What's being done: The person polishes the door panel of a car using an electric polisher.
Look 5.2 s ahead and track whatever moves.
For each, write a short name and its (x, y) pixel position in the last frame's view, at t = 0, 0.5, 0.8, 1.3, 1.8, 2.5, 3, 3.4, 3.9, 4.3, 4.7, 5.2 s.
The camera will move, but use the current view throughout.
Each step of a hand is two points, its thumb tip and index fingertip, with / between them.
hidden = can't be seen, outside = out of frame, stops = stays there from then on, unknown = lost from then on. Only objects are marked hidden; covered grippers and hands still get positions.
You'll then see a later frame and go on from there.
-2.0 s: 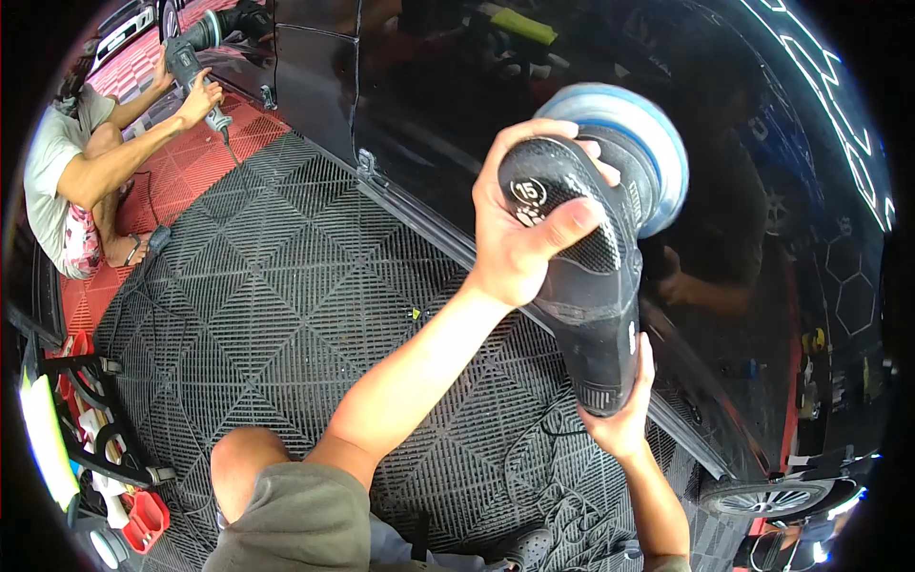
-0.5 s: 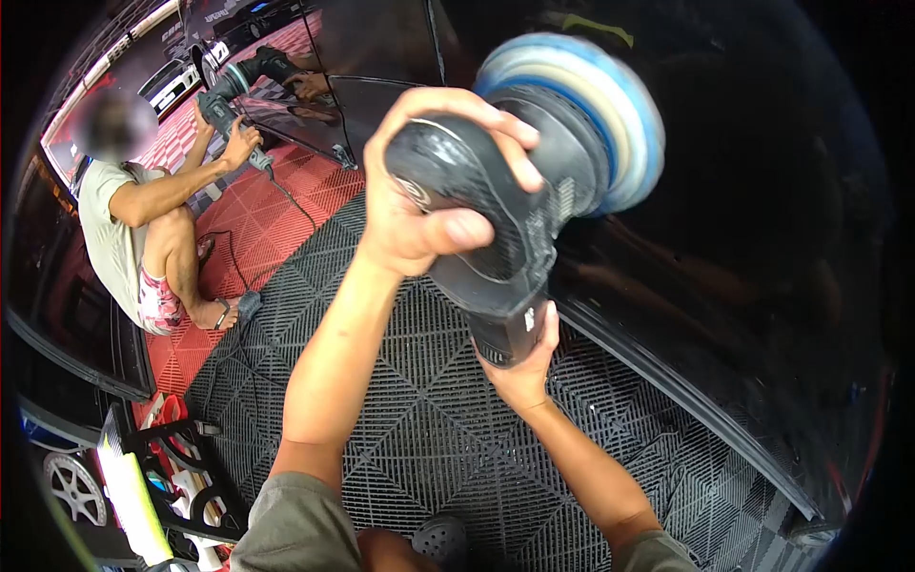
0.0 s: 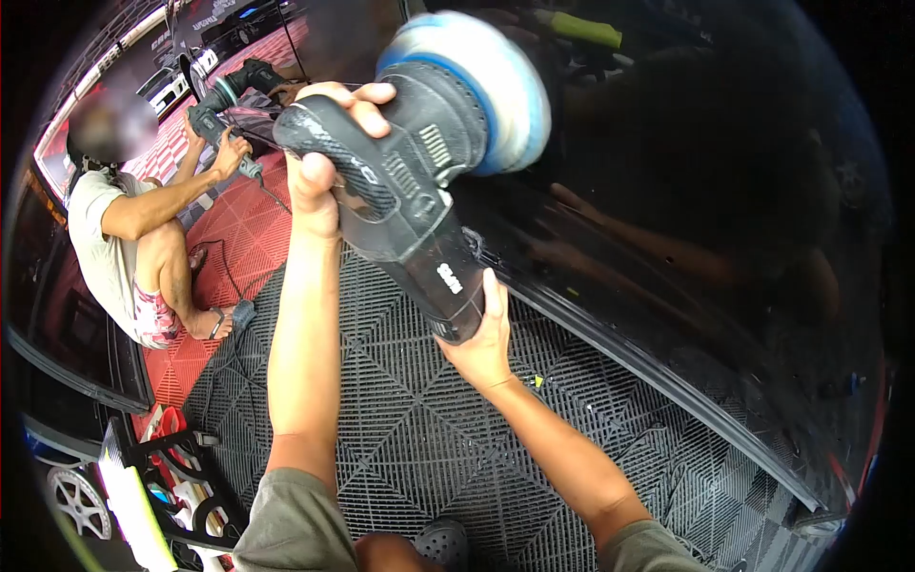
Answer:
black electric polisher with blue and white pad: (415, 183) (419, 144) (483, 166) (631, 233) (764, 312) (820, 395) (846, 443) (849, 456) (854, 460) hidden hidden hidden
left hand: (310, 165)/(346, 88) (278, 74)/outside (355, 83)/outside (770, 275)/outside unknown
right hand: (442, 322)/(491, 262) (438, 324)/(514, 247) (470, 350)/(555, 274) (543, 391)/(632, 328) (614, 435)/(711, 381) (673, 477)/(757, 426) (719, 505)/(789, 451) (733, 516)/(791, 463) (743, 525)/(798, 472) (747, 529)/(802, 480) (748, 524)/(787, 477) (770, 511)/(783, 498)

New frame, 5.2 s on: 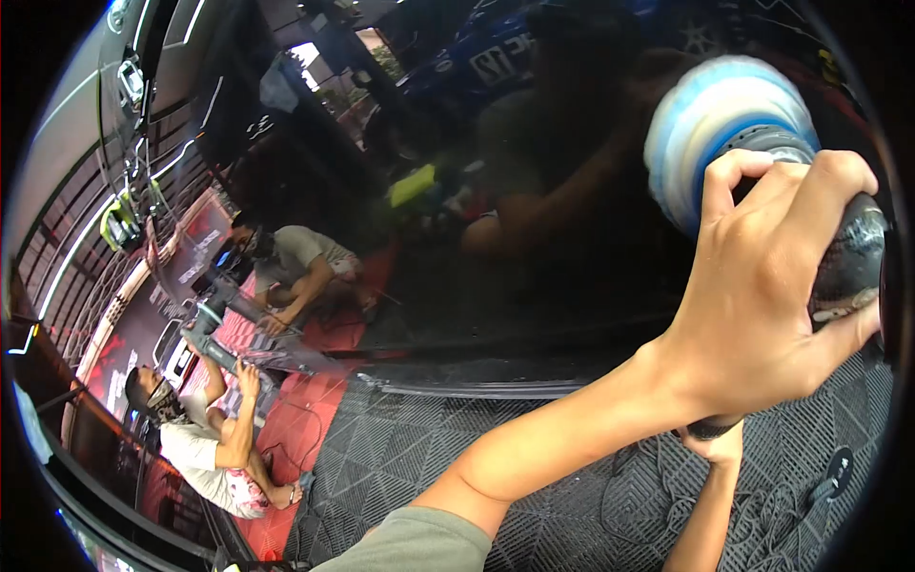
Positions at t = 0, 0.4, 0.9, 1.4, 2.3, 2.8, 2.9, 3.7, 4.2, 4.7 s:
black electric polisher with blue and white pad: (779, 214) (575, 254) (502, 334) (422, 336) (406, 284) (359, 297) (347, 302) (291, 330) (262, 340) (253, 333)
left hand: (857, 310)/(855, 187) (624, 368)/(597, 159) (497, 406)/(448, 229) (327, 350)/(321, 234) (255, 355)/(236, 283) (237, 350)/(226, 298) (237, 350)/(228, 303) (222, 353)/(218, 321) (208, 352)/(219, 319) (200, 312)/(212, 318)
right hand: (681, 427)/(694, 403) (580, 430)/(630, 360) (536, 461)/(575, 381) (493, 455)/(524, 374) (451, 435)/(462, 402) (402, 426)/(419, 385) (389, 426)/(406, 383) (348, 423)/(349, 369) (325, 413)/(312, 365) (322, 406)/(305, 360)

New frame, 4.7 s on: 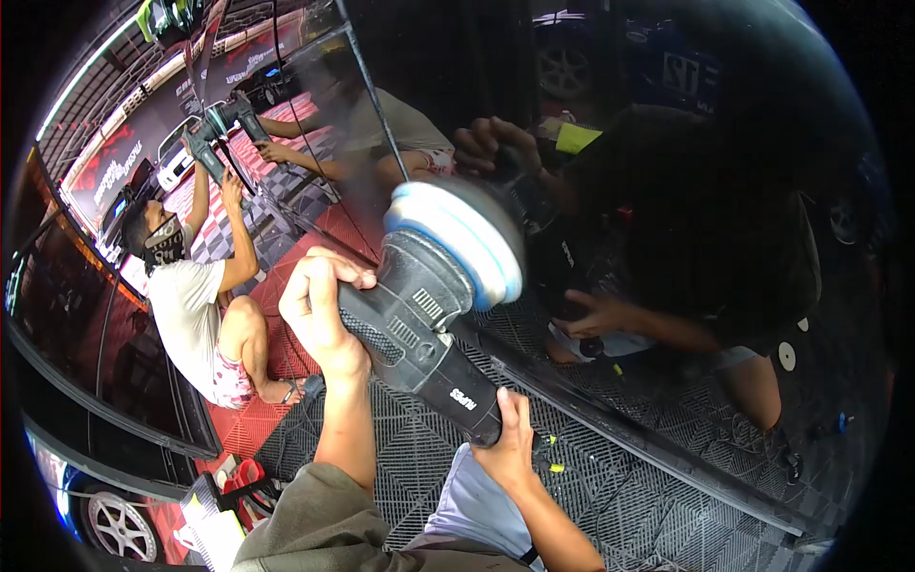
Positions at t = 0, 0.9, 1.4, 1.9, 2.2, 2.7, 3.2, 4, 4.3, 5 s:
black electric polisher with blue and white pad: (422, 317) (454, 343) (555, 399) (604, 432) (650, 463) (700, 495) (755, 505) (780, 517) (789, 520) (815, 522)
left hand: (318, 259)/(347, 277) (308, 247)/(364, 270) (484, 346)/(511, 378) (666, 538)/(647, 517) (765, 571)/(731, 558) (789, 552)/(756, 557) unknown
right hand: (472, 427)/(500, 385) (489, 454)/(505, 430) (523, 481)/(567, 470) (539, 494)/(595, 492) (561, 510)/(626, 507) (602, 534)/(663, 519) (635, 544)/(696, 527) (658, 554)/(720, 537) (666, 557)/(726, 538) (684, 560)/(747, 540)

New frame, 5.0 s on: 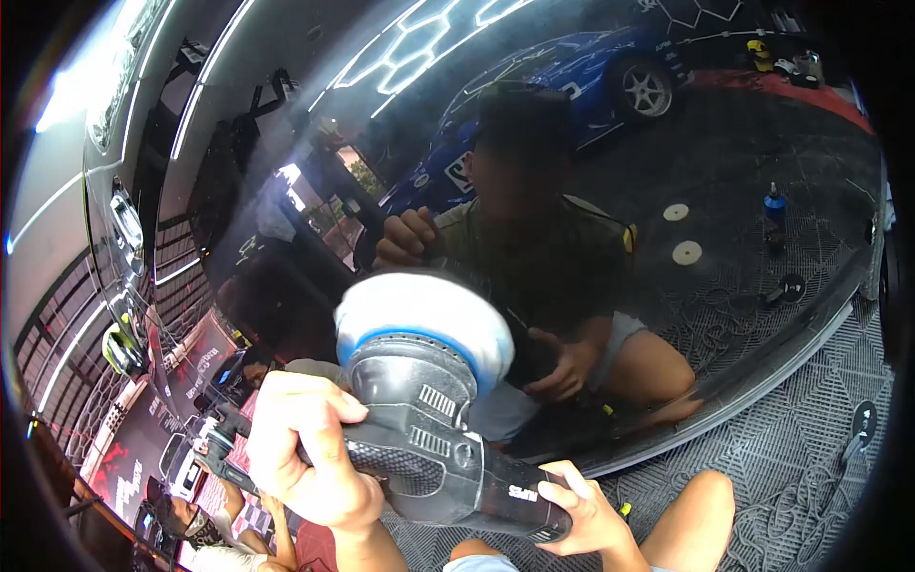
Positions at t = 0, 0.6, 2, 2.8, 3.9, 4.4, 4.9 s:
black electric polisher with blue and white pad: (426, 426) (521, 408) (699, 328) (786, 286) (730, 240) (708, 254) (654, 274)
left hand: (323, 394)/(342, 419) (471, 345)/(485, 368) (828, 209)/(808, 236) unknown
right hand: (531, 535)/(531, 483) (589, 527)/(610, 462) (657, 507)/(718, 405) (705, 478)/(753, 374) (676, 487)/(744, 345) (654, 505)/(710, 369) (633, 512)/(682, 382)

